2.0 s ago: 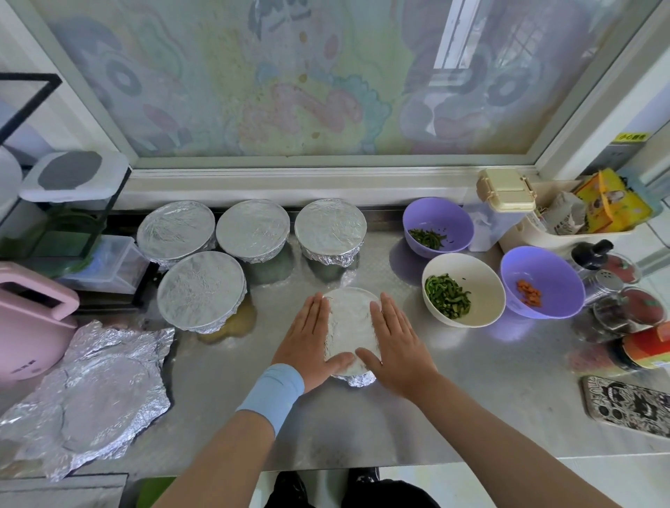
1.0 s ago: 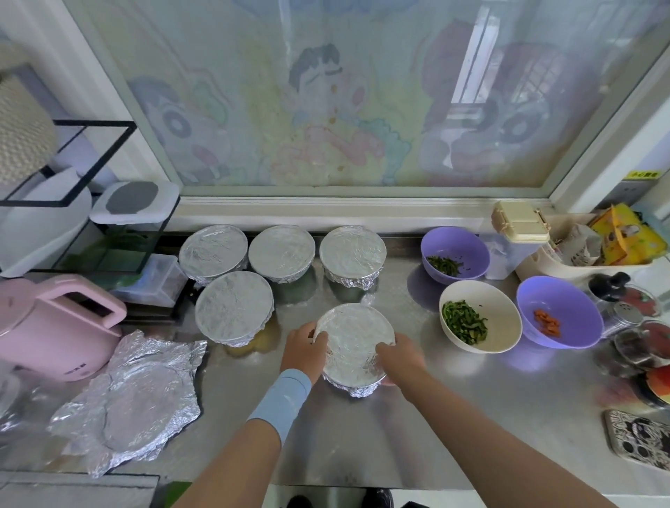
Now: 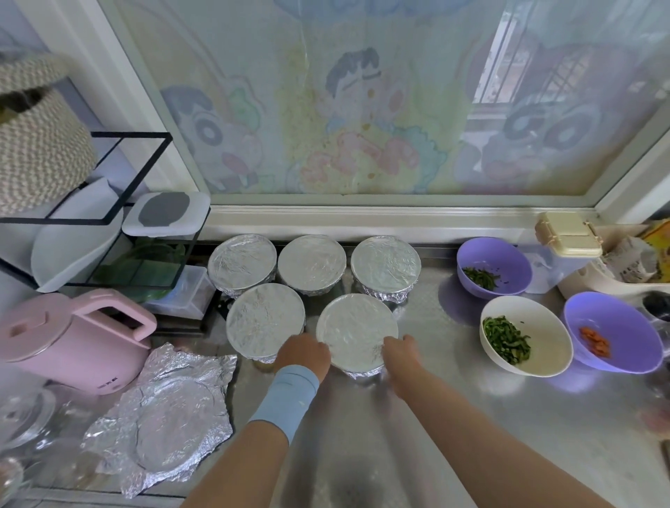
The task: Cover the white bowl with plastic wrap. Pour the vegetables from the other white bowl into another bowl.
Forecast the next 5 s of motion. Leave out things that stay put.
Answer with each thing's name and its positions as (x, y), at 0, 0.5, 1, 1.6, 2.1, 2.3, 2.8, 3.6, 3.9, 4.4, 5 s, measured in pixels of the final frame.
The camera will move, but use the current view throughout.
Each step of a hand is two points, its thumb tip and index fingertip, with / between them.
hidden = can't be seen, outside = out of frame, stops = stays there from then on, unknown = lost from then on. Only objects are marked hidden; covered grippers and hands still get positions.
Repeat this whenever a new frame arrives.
foil-covered bowl: (357, 334) (364, 345) (363, 351) (359, 365) (358, 363) (359, 361) (358, 357) (345, 321) stops
white bowl of chopped green vegetables: (526, 335) (526, 335) (526, 335) (526, 335) (526, 335) (526, 335) (526, 335) (526, 335) (526, 335) (521, 337) (463, 373)
left hand: (314, 339)/(311, 348) (327, 334)/(320, 318) (377, 305)/(383, 305) (369, 310)/(360, 324) (350, 309)/(350, 326) (348, 309)/(351, 307) (327, 370)/(322, 353) (319, 331)/(318, 315) (394, 310)/(399, 300) (496, 323)/(472, 307) (436, 332)/(435, 336)
right hand: (385, 343)/(396, 339) (394, 338)/(384, 327) (399, 339)/(391, 324) (386, 326)/(374, 319) (398, 340)/(381, 344) (396, 336)/(383, 336) (394, 372)/(387, 361) (379, 329)/(381, 306) (435, 317)/(435, 298) (531, 326)/(521, 299) (492, 338)/(469, 315)

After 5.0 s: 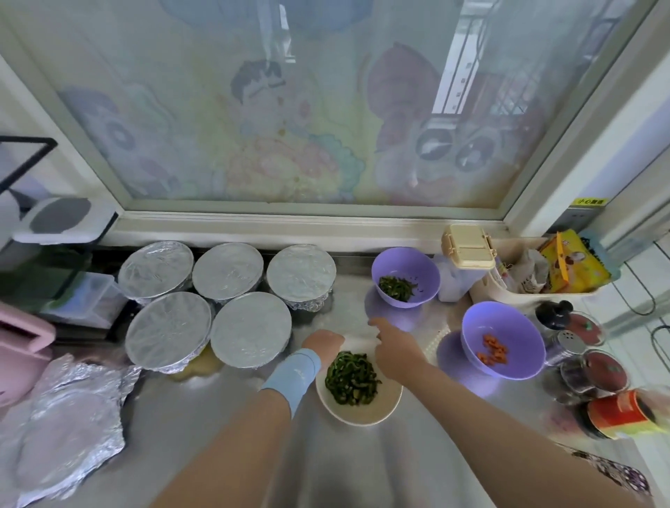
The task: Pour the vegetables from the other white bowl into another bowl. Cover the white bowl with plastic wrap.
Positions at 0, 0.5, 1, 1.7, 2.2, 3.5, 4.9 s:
white bowl of chopped green vegetables: (359, 381) (338, 396) stops
aluminum foil sheet: (61, 432) (61, 432) (61, 432) (86, 433) (118, 405) (346, 387) (342, 397)
left hand: (333, 341)/(336, 345) (294, 341)/(296, 353) (88, 401)/(99, 394) (9, 446)/(11, 418) (28, 392)/(34, 392) (319, 376)/(318, 348) (331, 359)/(322, 345)
right hand: (385, 347)/(369, 325) (321, 336)/(308, 325) (122, 396)/(120, 406) (67, 445)/(76, 438) (99, 369)/(105, 378) (380, 369)/(384, 338) (347, 360)/(337, 344)

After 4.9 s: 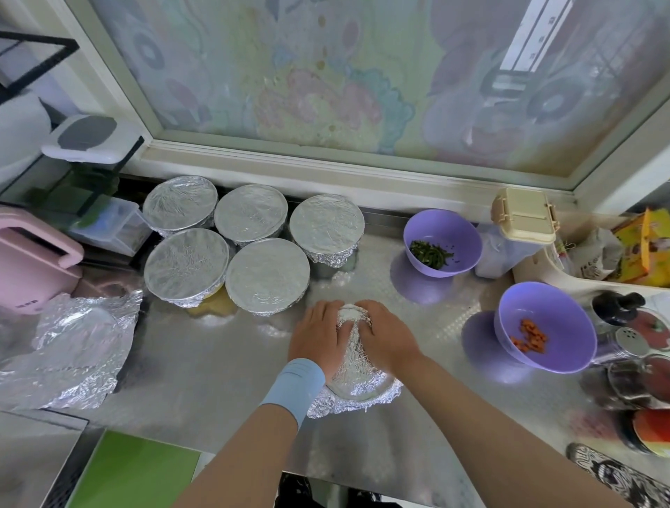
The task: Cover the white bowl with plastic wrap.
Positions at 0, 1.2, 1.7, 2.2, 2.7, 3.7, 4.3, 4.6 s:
aluminum foil sheet: (354, 358) (344, 362) (346, 368) (342, 366) (342, 365) (345, 365) (349, 368) (349, 371)
left hand: (347, 318)/(339, 302) (312, 340)/(315, 322) (320, 339)/(314, 319) (317, 329)/(318, 318) (317, 322)/(324, 316) (314, 326)/(326, 314) (325, 327)/(331, 312) (310, 339)/(317, 323)
right hand: (364, 321)/(356, 304) (356, 344)/(367, 303) (349, 342)/(342, 299) (340, 337)/(331, 304) (339, 339)/(334, 303) (362, 333)/(358, 308) (376, 359)/(389, 331) (380, 345)/(379, 316)

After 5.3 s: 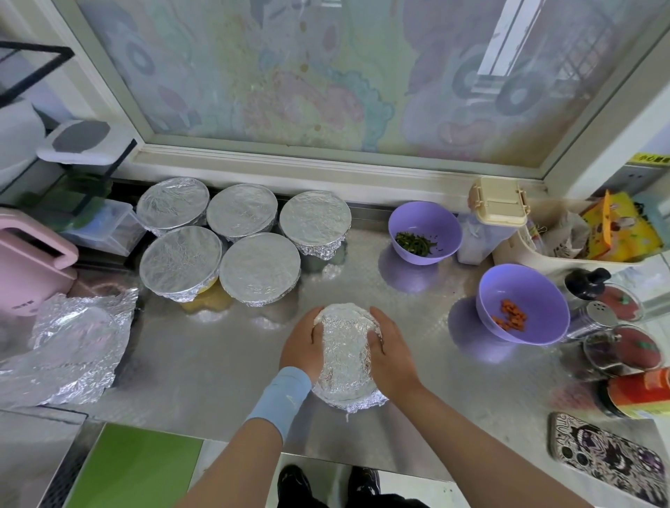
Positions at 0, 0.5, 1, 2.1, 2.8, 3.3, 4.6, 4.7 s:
white bowl of chopped green vegetables: (347, 355) (347, 359) (349, 367) (349, 377) (346, 386) (350, 389) (357, 391) (358, 392)
aluminum foil sheet: (347, 355) (347, 360) (349, 367) (349, 378) (346, 387) (350, 389) (358, 391) (358, 392)
left hand: (317, 324)/(326, 307) (339, 319)/(346, 305) (321, 321)/(321, 306) (348, 333)/(352, 318) (328, 345)/(335, 333) (331, 340)/(337, 324) (330, 340)/(334, 323) (340, 339)/(349, 319)
right hand: (372, 333)/(371, 308) (373, 345)/(380, 320) (381, 332)/(378, 309) (369, 349)/(371, 328) (358, 337)/(347, 332) (358, 335)/(350, 324) (370, 339)/(357, 330) (381, 339)/(370, 326)

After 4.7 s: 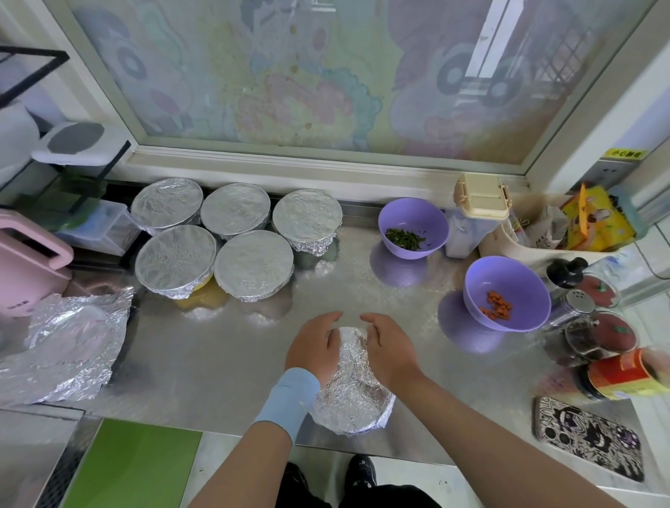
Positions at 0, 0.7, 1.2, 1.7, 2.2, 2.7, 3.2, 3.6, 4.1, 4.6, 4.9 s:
white bowl of chopped green vegetables: (351, 380) (347, 368) (343, 369) (345, 372) (347, 374) (353, 377) (355, 379) (354, 379) (360, 380) stops
aluminum foil sheet: (351, 380) (347, 368) (343, 369) (345, 372) (347, 374) (353, 377) (355, 379) (354, 379) (360, 380) stops
left hand: (333, 329)/(341, 311) (315, 325)/(327, 321) (326, 320)/(332, 304) (337, 319)/(341, 322) (333, 322)/(344, 313) (341, 321)/(340, 325) (343, 323)/(348, 325) (348, 327)/(354, 327) (345, 333)/(351, 331) (341, 327)/(347, 330) (353, 327)/(358, 329)
right hand: (372, 328)/(361, 317) (363, 322)/(349, 317) (356, 323)/(348, 318) (353, 322)/(345, 321) (353, 324)/(351, 321) (353, 326)/(351, 321) (357, 327)/(355, 327) (366, 342)/(359, 330) (367, 339)/(362, 333) (365, 335)/(364, 335) (366, 331)/(364, 333)

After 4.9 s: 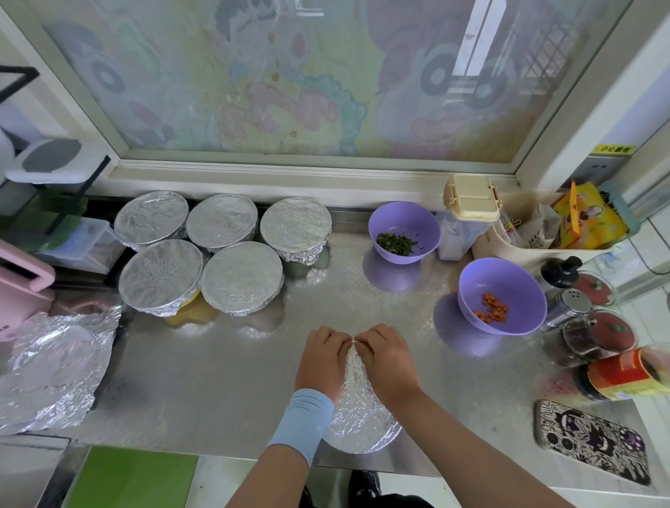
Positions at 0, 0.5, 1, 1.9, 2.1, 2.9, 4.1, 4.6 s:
white bowl of chopped green vegetables: (357, 397) (362, 396) (356, 391) (351, 385) (351, 386) (356, 385) (357, 382) (348, 380)
aluminum foil sheet: (357, 397) (362, 396) (356, 391) (351, 385) (351, 386) (356, 385) (357, 382) (348, 380)
left hand: (345, 339)/(351, 341) (343, 348)/(353, 338) (328, 343)/(335, 341) (334, 331)/(339, 335) (335, 336)/(338, 333) (320, 340)/(327, 341) (324, 338)/(331, 335) (315, 329)/(320, 336)
right hand: (359, 343)/(357, 345) (368, 346)/(365, 344) (358, 339)/(356, 334) (355, 334)/(346, 333) (351, 333)/(343, 330) (352, 336)/(346, 334) (346, 328)/(340, 329) (336, 329)/(333, 330)

